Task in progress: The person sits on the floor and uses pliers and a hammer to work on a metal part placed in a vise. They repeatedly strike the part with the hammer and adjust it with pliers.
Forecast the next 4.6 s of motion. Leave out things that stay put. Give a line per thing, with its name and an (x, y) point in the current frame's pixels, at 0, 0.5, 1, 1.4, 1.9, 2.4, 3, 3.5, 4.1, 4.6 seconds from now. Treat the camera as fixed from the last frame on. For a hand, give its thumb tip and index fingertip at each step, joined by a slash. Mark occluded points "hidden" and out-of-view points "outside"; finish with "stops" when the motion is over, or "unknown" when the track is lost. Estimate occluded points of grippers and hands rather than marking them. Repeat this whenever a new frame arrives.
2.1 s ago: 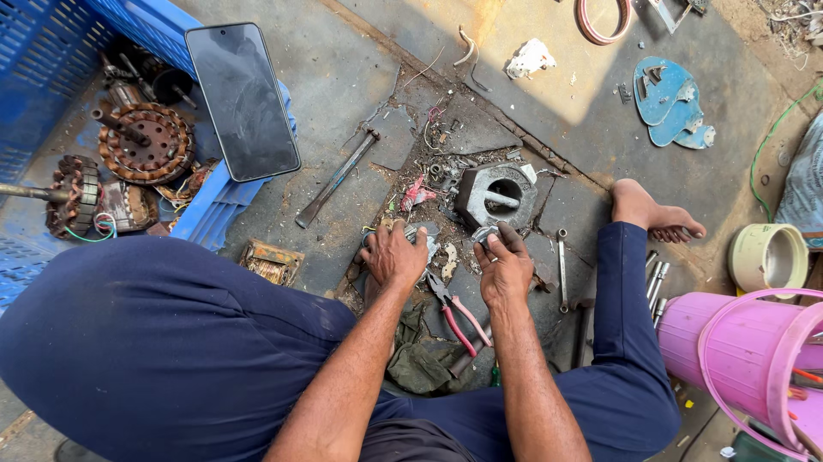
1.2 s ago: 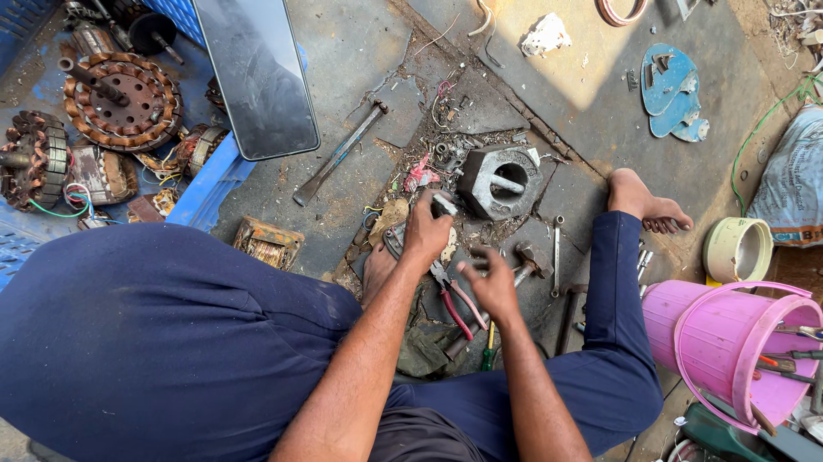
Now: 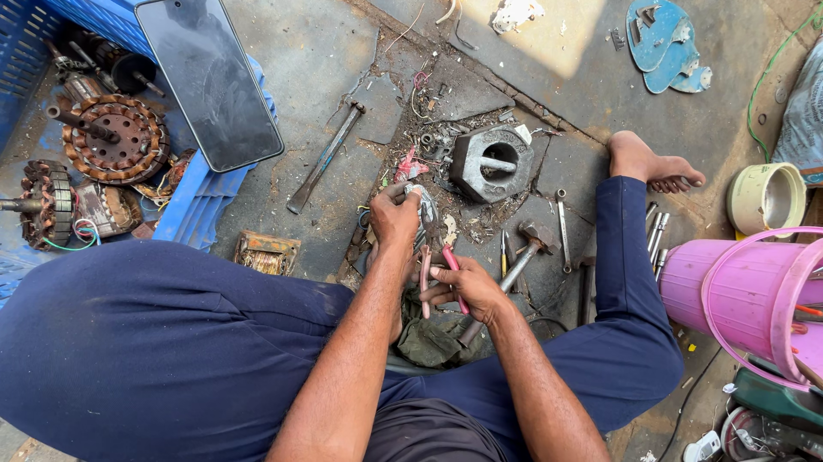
pink-handled pliers: (438, 266) (433, 253) (436, 248) (438, 249) (440, 248) (449, 248) (478, 261) (480, 265) (478, 266) (518, 260)
small grey metal fragment: (414, 193) (412, 199) (411, 199) (412, 199) (416, 197) (428, 205) hidden hidden hidden (490, 169)
silver ribbed metal cover plate: (420, 216) (412, 214) (413, 211) (411, 211) (413, 210) (414, 210) (405, 199) (420, 188) (371, 146) (371, 146)
left hand: (416, 192)/(409, 185) (408, 200)/(408, 193) (407, 201)/(408, 192) (409, 198)/(409, 190) (415, 194)/(414, 184) (428, 203)/(423, 190) (408, 213)/(395, 217) (421, 204)/(417, 203) (390, 189)/(386, 197) (478, 172)/(487, 159)
right hand: (434, 268)/(424, 263) (430, 250)/(420, 243) (428, 246)/(420, 241) (427, 251)/(426, 256) (422, 247)/(426, 256) (432, 246)/(432, 250) (472, 272)/(460, 261) (476, 266)/(464, 262) (475, 266)/(464, 262) (508, 279)/(493, 262)

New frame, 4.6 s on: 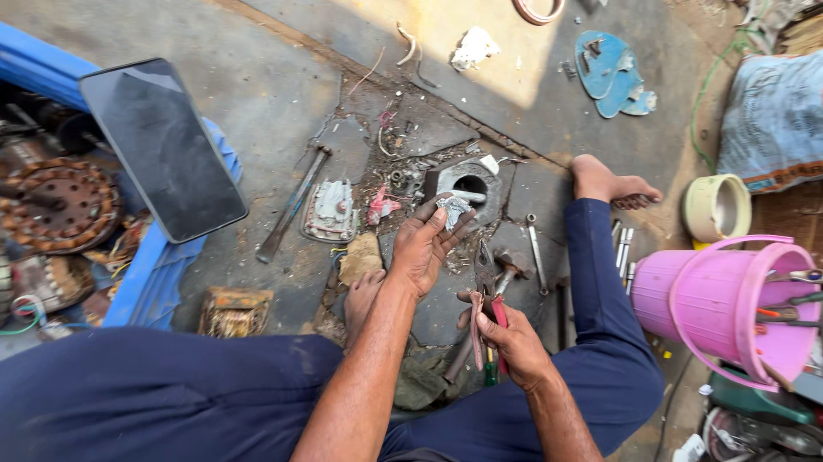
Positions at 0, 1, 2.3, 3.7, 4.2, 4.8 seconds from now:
pink-handled pliers: (487, 300) (515, 264) (551, 256) (546, 264) (537, 281) (532, 296)
small grey metal fragment: (453, 208) (487, 196) (492, 213) (504, 217) (498, 240) (497, 257)
left hand: (442, 212)/(450, 198) (484, 207)/(488, 179) (504, 217)/(500, 204) (504, 224)/(512, 199) (503, 209)/(501, 222) (510, 230)/(481, 256)
right hand: (479, 316)/(463, 298) (501, 292)/(497, 287) (549, 275)/(569, 235) (542, 288)/(554, 253) (532, 296)/(543, 263) (543, 312)/(547, 275)

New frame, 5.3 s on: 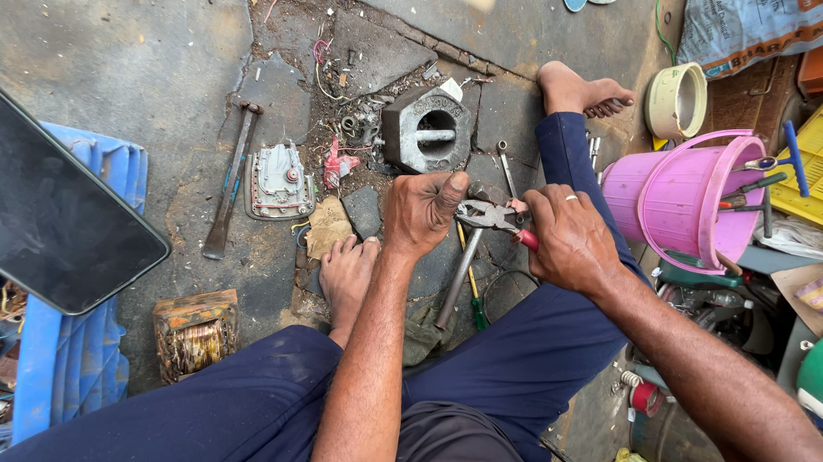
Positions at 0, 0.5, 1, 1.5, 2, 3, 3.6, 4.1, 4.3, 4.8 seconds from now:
pink-handled pliers: (508, 223) (461, 230) (416, 249) (390, 257) (387, 257) (379, 254) stops
steel chisel: (231, 180) (231, 180) (231, 180) (231, 180) (188, 156) (511, 112) (491, 123) (463, 127) (476, 131) (525, 135)
small grey metal fragment: (459, 209) (423, 191) (383, 142) (384, 140) (384, 140) (384, 140) (384, 140) (384, 140) (384, 140) hidden
left hand: (461, 181)/(444, 212) (413, 197)/(411, 190) (367, 155)/(360, 148) (338, 140)/(319, 140) (180, 158)/(143, 134) (406, 91)/(414, 75) (406, 115)/(408, 94) (389, 121)/(389, 101) (397, 125)/(392, 100) (433, 123)/(423, 97)
right hand: (529, 237)/(528, 197) (465, 263)/(465, 242) (406, 267)/(420, 263) (390, 276)/(410, 258) (383, 277)/(401, 259) (375, 271)/(391, 255) stops

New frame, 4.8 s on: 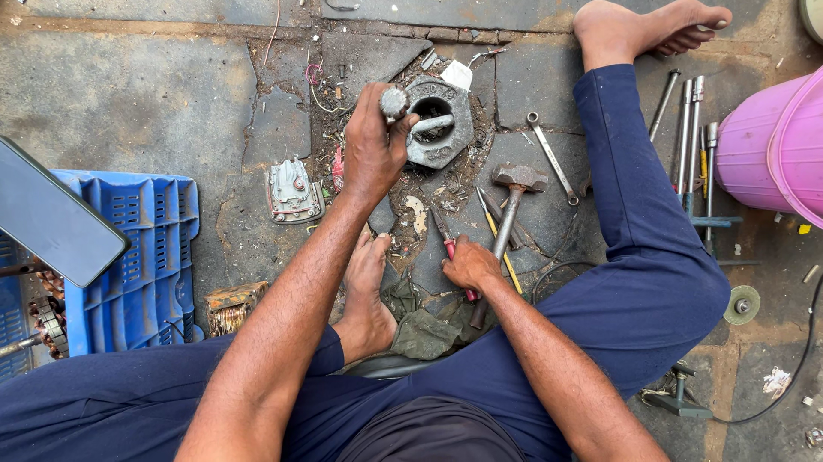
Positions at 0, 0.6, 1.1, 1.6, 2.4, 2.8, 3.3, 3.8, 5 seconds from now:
hammer: (504, 228) (504, 228) (504, 228) (504, 228) (514, 225) (511, 223) (510, 225) (559, 208) (553, 197)
steel chisel: (396, 113) (411, 108) (416, 113) (439, 125) (426, 126) (424, 124) (424, 127) (421, 141) (422, 110)
left hand: (417, 115)/(397, 95) (431, 114)/(413, 82) (427, 121)/(418, 85) (430, 134)/(436, 100) (434, 135)/(433, 109) (431, 130)/(429, 104) (432, 135)/(435, 100) (420, 141)/(433, 118) (433, 119)/(438, 100)
right hand: (447, 263)/(464, 246) (448, 262)/(465, 246) (448, 261)/(462, 249) (441, 264)/(469, 247) (489, 227)/(519, 224) (496, 224)/(535, 221) (499, 224)/(503, 224) (532, 243)/(544, 228) (566, 204)/(545, 219)

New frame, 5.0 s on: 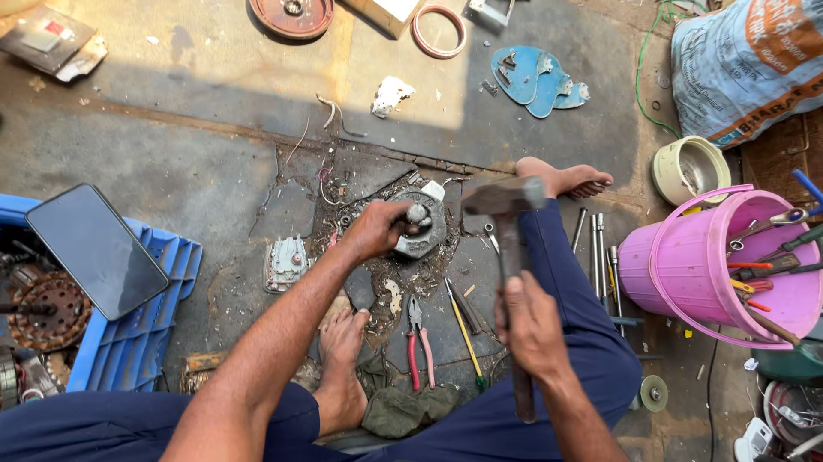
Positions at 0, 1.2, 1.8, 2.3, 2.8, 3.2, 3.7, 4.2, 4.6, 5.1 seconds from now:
hammer: (512, 269) (494, 319) (576, 273) (482, 274) (473, 270) (533, 232) (676, 255) (526, 244) (453, 275) (445, 340)
steel chisel: (414, 218) (405, 215) (415, 222) (410, 212) (405, 219) (410, 208) (409, 209) (408, 206) (402, 214) (369, 200)
left hand: (411, 230)/(415, 216) (409, 225)/(410, 216) (408, 230)/(420, 211) (406, 229)/(416, 209) (404, 222)/(414, 201) (408, 228)/(408, 214) (408, 222)/(403, 211) (405, 221)/(405, 205) (393, 219)/(406, 201) (377, 210)/(377, 202)
right hand: (515, 285)/(499, 300) (497, 316)/(481, 336) (583, 313)/(547, 308) (483, 296)/(477, 317) (465, 263)/(458, 287) (497, 251)/(489, 261) (620, 277)/(574, 263) (522, 277)/(500, 287) (458, 274)/(438, 296) (431, 326)/(435, 337)

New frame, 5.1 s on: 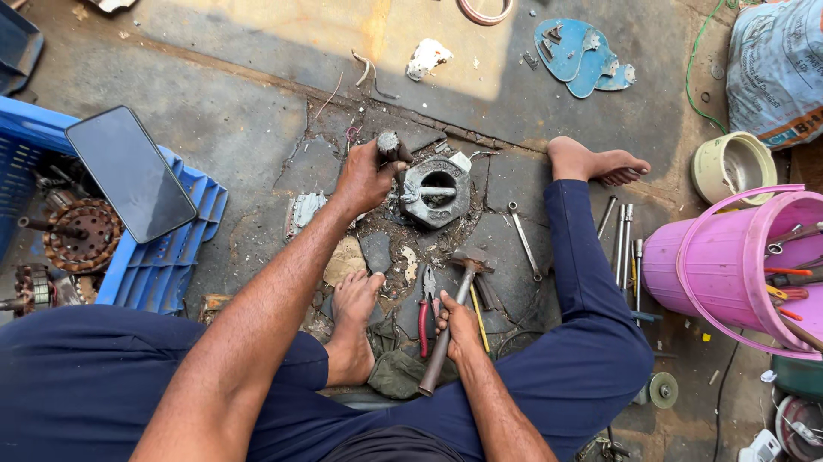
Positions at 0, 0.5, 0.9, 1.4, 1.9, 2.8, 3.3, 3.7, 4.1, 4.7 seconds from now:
hammer: (457, 308) (441, 307) (440, 304) (440, 309) (595, 230) (517, 239) (503, 243) (473, 318) (453, 329) (453, 338)
steel chisel: (395, 154) (414, 168) (433, 171) (439, 175) (450, 178) (455, 190) (447, 179) (423, 170) (400, 175) (377, 148)
left hand: (402, 165)/(403, 157) (425, 179)/(423, 166) (442, 184)/(442, 165) (441, 188)/(445, 165) (440, 189)/(453, 171) (448, 190)/(457, 180) (447, 189)/(462, 168) (432, 181)/(429, 170) (412, 173)/(401, 164) (385, 142)/(375, 138)
right hand: (443, 292)/(446, 303) (427, 293)/(433, 304) (426, 294)/(431, 303) (428, 296)/(432, 306) (584, 264)/(555, 264) (514, 228)/(506, 249) (503, 247)/(492, 263) (465, 298)/(466, 321) (440, 317)/(439, 327) (446, 318)/(454, 326)

